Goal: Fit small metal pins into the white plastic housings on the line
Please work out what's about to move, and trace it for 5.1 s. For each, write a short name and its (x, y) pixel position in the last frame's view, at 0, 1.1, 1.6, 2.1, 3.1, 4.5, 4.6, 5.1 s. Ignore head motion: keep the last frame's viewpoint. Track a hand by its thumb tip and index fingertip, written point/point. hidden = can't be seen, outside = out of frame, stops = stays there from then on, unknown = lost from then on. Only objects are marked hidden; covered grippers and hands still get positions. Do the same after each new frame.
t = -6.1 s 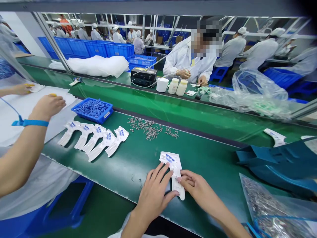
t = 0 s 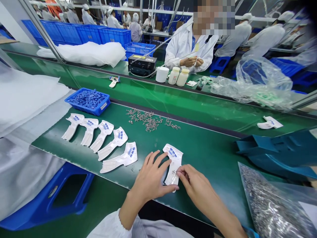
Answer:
white plastic housing with blue print: (173, 164) (175, 160) (252, 110) stops
white plastic housing with blue print: (123, 158) (123, 158) (126, 156) (157, 160) (169, 159) (169, 163) (170, 163) (173, 165)
left hand: (177, 189)/(174, 162) (177, 185)/(173, 159) (122, 158)/(124, 151) (157, 173)/(158, 159) (167, 172)/(171, 177) (171, 184)/(167, 169) (172, 186)/(167, 170) (174, 191)/(174, 173)
right hand: (179, 172)/(178, 177) (173, 167)/(170, 167) (194, 112)/(190, 111) (185, 127)/(180, 126) (171, 166)/(167, 159) (181, 129)/(180, 126) (180, 127)/(179, 126) (180, 171)/(178, 174)

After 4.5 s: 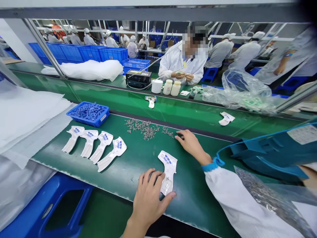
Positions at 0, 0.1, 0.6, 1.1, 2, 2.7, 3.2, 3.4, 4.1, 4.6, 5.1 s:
white plastic housing with blue print: (168, 170) (169, 170) (172, 171) (173, 168) (172, 171) (169, 165) (203, 104) stops
white plastic housing with blue print: (114, 152) (114, 152) (114, 152) (114, 152) (114, 152) (114, 152) (117, 150) (123, 153) (168, 161) (169, 162) (170, 165)
left hand: (172, 192)/(167, 177) (173, 194)/(167, 177) (175, 198)/(173, 180) (175, 191)/(178, 196) (181, 190)/(175, 170) (175, 186)/(171, 165) (114, 162)/(115, 155) (124, 168)/(127, 160) (169, 177)/(175, 166) (168, 179)/(176, 169) (169, 168)/(172, 162)
right hand: (178, 136)/(177, 134) (178, 134)/(176, 134) (178, 177)/(177, 181) (178, 186)/(175, 188) (178, 180)/(178, 178) (170, 176)/(168, 174) (174, 115)/(171, 115) (177, 131)/(171, 130) (181, 135)/(177, 134) (182, 136)/(179, 134) (179, 141)/(176, 142)

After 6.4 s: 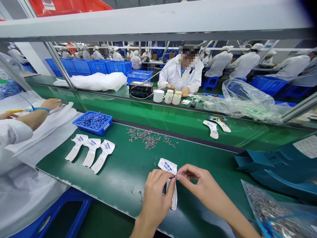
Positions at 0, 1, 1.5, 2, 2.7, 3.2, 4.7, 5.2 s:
left hand: (172, 179)/(177, 179) (171, 176)/(177, 181) (172, 179)/(178, 186) (163, 181)/(165, 179) (163, 182)/(167, 186) (169, 170)/(172, 166) (170, 197)/(171, 184) (148, 175)/(150, 169)
right hand: (176, 174)/(177, 180) (178, 180)/(173, 178) (178, 185)/(173, 185) unknown

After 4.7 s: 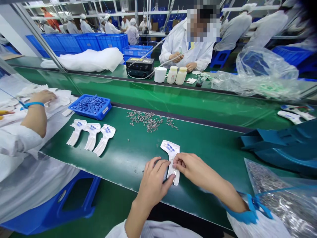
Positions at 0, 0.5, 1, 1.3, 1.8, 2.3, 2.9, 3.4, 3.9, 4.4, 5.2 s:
white plastic housing with blue print: (173, 157) (171, 158) (172, 157) (172, 157) (172, 157) (172, 156) (172, 156) (172, 153) (173, 140) (230, 105) (230, 105)
white plastic housing with blue print: (105, 138) (105, 138) (105, 138) (105, 138) (105, 138) (105, 138) (105, 138) (105, 138) (105, 138) (108, 139) (179, 163)
left hand: (173, 175)/(174, 164) (150, 157)/(152, 151) (135, 142)/(136, 142) (167, 159)/(165, 157) (171, 165)/(169, 157) (177, 180)/(175, 160) (177, 180)/(175, 161) (176, 176)/(174, 159) (161, 164)/(161, 151) (109, 153)/(110, 146) (176, 173)/(179, 167)
right hand: (175, 164)/(176, 168) (174, 162)/(176, 163) (182, 158)/(183, 164) (173, 163)/(170, 164) (176, 166)/(176, 171) (176, 165)/(176, 169) (176, 166)/(177, 162) (175, 161)/(173, 160) (175, 148)/(173, 149) (184, 116)/(180, 115) (187, 158)/(184, 161)

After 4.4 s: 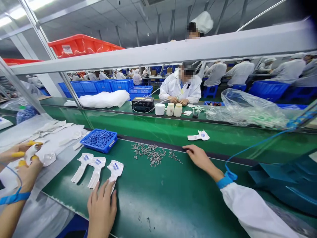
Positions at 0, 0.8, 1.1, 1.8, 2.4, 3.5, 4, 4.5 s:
white plastic housing with blue print: (114, 174) (187, 206) stops
left hand: (113, 191)/(115, 182) (187, 220)/(189, 212) (191, 224)/(196, 231) outside/(189, 206) stops
right hand: (187, 148)/(183, 147) (195, 200)/(194, 204) (192, 217)/(194, 225) (194, 213)/(198, 223) (192, 212)/(198, 225) (194, 214)/(195, 218) (187, 176)/(185, 175) (190, 179)/(187, 181)

